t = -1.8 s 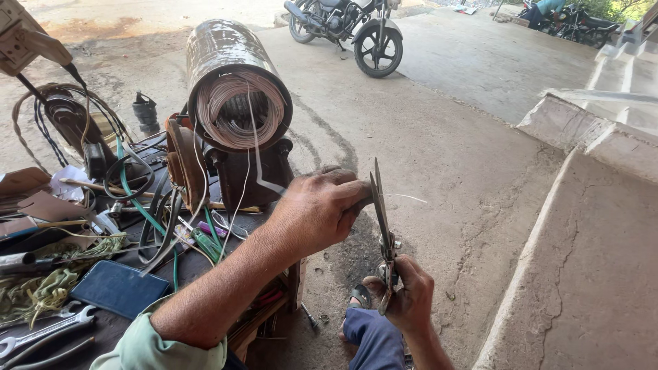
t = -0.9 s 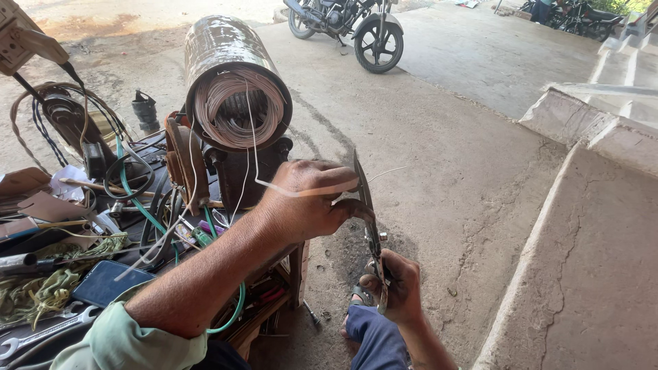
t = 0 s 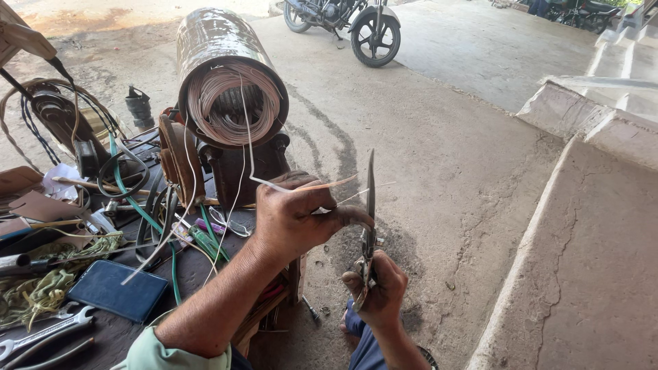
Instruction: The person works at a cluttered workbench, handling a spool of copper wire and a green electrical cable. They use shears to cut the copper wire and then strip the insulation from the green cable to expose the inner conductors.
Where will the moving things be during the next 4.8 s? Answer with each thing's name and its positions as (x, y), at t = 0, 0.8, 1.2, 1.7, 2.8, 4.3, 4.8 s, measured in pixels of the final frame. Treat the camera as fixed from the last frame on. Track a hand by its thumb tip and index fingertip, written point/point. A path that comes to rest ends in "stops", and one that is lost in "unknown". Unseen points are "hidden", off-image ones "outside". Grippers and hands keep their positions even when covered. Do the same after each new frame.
large metal shears: (368, 238) (389, 248) (410, 265) (433, 268) (380, 162) (354, 171) (338, 177)
white-coated copper wire lead: (347, 198) (348, 215) (343, 219) (328, 205) stops
white-coated copper wire lead: (159, 247) (159, 247) (159, 247) (159, 247) (282, 110) (303, 117) (299, 116)
left hand: (358, 211)/(327, 212) (373, 228)/(319, 224) (344, 237)/(335, 226) (286, 264)/(284, 246) (295, 115)/(300, 103) (298, 129)/(299, 128) (309, 150)/(285, 135)
right hand: (342, 273)/(361, 274) (360, 275)/(367, 275) (386, 293)/(387, 281) (405, 296)/(405, 279) (364, 208)/(381, 175) (342, 213)/(366, 203) (332, 218)/(345, 212)

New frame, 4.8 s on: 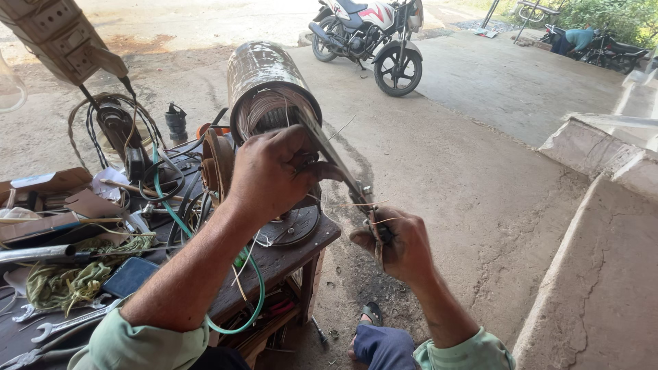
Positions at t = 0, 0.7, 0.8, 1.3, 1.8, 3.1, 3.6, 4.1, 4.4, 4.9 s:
large metal shears: (360, 195) (358, 202) (363, 205) (438, 245) (379, 269) (370, 262) (367, 238) (361, 238) (360, 241) (422, 250)
white-coated copper wire lead: (334, 135) (320, 160) (314, 165) (143, 193) hidden (213, 87) stops
white-coated copper wire lead: (247, 259) (247, 259) (247, 259) (247, 259) hidden (365, 190) (363, 181) (353, 180) (351, 184) (329, 212)
left hand: (336, 167)/(316, 152) (343, 178)/(294, 179) (346, 178)/(293, 182) (152, 191)/(138, 167) (345, 252)/(371, 203) (357, 193)/(357, 186) (354, 187)/(356, 178) (360, 214)/(339, 190) (358, 214)/(332, 197) (363, 226)/(309, 223)
right hand: (352, 234)/(365, 229) (339, 240)/(357, 231) (345, 239)/(356, 232) (417, 269)/(413, 261) (362, 295)/(364, 296) (350, 296)/(359, 290) (345, 273)/(365, 280) (343, 273)/(359, 280) (341, 273)/(362, 282) (394, 272)/(393, 268)

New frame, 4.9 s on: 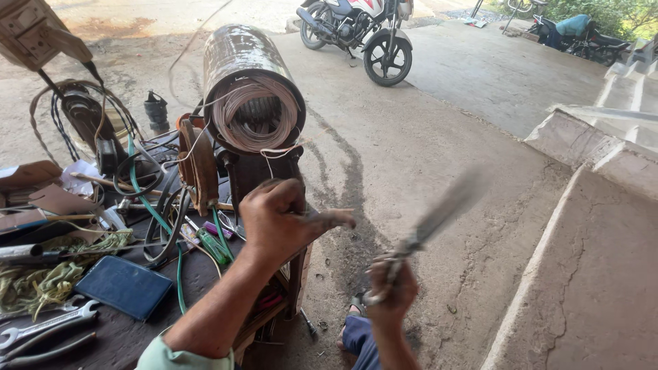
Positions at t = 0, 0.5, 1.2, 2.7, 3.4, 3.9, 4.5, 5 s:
large metal shears: (409, 247) (330, 291) (250, 254) (174, 264) stops
wound motor stator on swivel stand: (252, 95) (252, 95) (252, 95) (252, 95) (252, 95) (252, 95) (252, 95) (269, 86)
white-coated copper wire lead: (303, 144) (303, 144) (303, 144) (303, 144) (355, 210) hidden hidden (350, 177)
white-coated copper wire lead: (314, 209) (267, 190) (267, 190) (286, 202) (255, 216) stops
left hand: (349, 222)/(293, 219) outside/(293, 348) (264, 307)/(269, 325) (305, 210)/(312, 228) (252, 235)/(261, 240) (279, 141)/(250, 93) (182, 198)/(176, 189) (198, 196)/(195, 160)
right hand: (382, 267)/(380, 262) (320, 304)/(338, 309) (243, 265)/(264, 271) (357, 227)/(358, 232) (403, 220)/(411, 208) (295, 114)/(306, 77) (374, 165)/(379, 162) (317, 168)/(316, 155)

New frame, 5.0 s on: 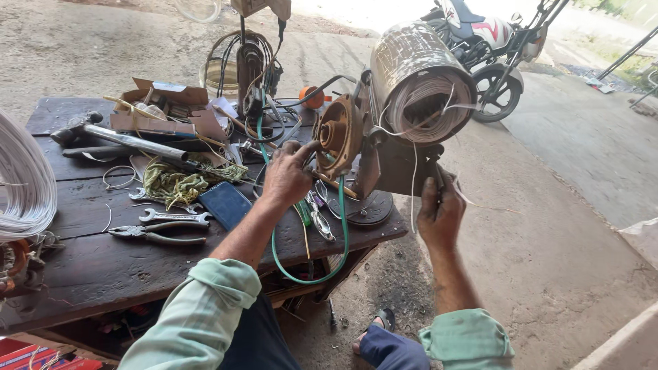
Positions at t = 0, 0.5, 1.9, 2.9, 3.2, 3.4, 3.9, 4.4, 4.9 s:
rusty motor end cover: (338, 136) (356, 159) (351, 152) (353, 152) (352, 150) stops
green electrical cable: (329, 275) (329, 275) (354, 275) (374, 284) (364, 286) (360, 279) (360, 260) (360, 266) (376, 276)
left hand: (314, 161)/(325, 129) (330, 211)/(323, 207) (353, 161)/(324, 111) (367, 199)/(332, 139) (362, 197)/(332, 136) (360, 202)/(324, 142) (336, 194)/(329, 175) (342, 213)/(339, 194) (333, 213)/(332, 195)
right hand: (431, 176)/(431, 163) (464, 181)/(452, 182) (379, 233)/(376, 227) (398, 233)/(402, 232) (383, 229)/(388, 232) (375, 224)/(378, 225) (381, 227)/(375, 223) (384, 227)/(376, 226) (393, 225)/(379, 229)

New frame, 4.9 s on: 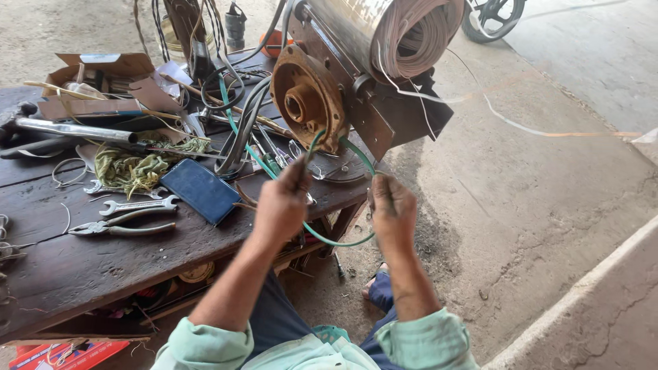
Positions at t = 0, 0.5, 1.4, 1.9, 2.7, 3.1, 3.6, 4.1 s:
green electrical cable: (350, 244) (349, 219) stops
yellowish charging cable: (288, 204) (288, 204) (288, 204) hidden hidden hidden (278, 195) (268, 186)
thin-framed eyeglasses: hidden hidden (263, 288) (138, 280) (88, 231) stops
left hand: (310, 175)/(307, 155) (273, 195)/(249, 165) (285, 287)/(279, 277) (177, 271)/(178, 263) (250, 227)/(222, 179) (203, 247)/(221, 173) (199, 233)/(232, 180) (188, 216)/(190, 188)
right hand: (378, 177)/(364, 183) (306, 169)/(310, 157) (315, 313)/(306, 300) (239, 258)/(226, 228) (338, 255)/(343, 248) (285, 241)/(270, 237) (301, 236)/(288, 230) (247, 225)/(249, 213)

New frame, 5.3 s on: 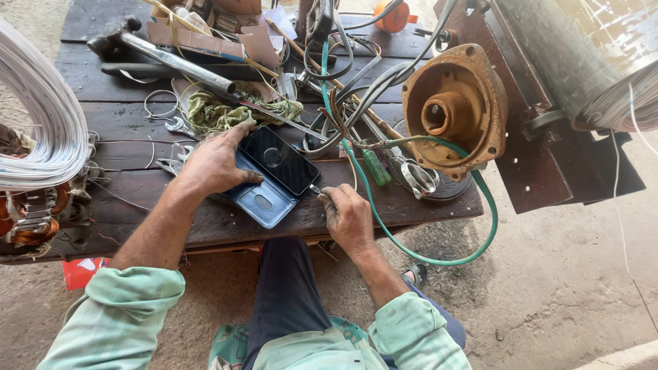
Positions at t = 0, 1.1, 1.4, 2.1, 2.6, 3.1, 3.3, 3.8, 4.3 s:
green electrical cable: (468, 259) (468, 259) (450, 264) (488, 298) (467, 299) (456, 297) (462, 285) (459, 290) (408, 276)
phone in blue flip case: (269, 173) (280, 179) (299, 195) stops
yellowish charging cable: (354, 177) (351, 198) stops
left hand: (263, 184)/(252, 119) (306, 173)/(296, 127) (397, 175)/(406, 93) (429, 155)/(480, 39) (420, 154)/(469, 44) (423, 151)/(477, 34) (420, 150)/(472, 38) (415, 150)/(464, 40) (413, 152)/(460, 44)
right hand: (317, 193)/(321, 187) (396, 232)/(406, 225) (472, 251)/(488, 233) (511, 241)/(510, 235) (492, 237)/(494, 234) (478, 234)/(475, 230) (493, 214)/(487, 209) (480, 217)/(473, 214) (443, 206)/(435, 205)

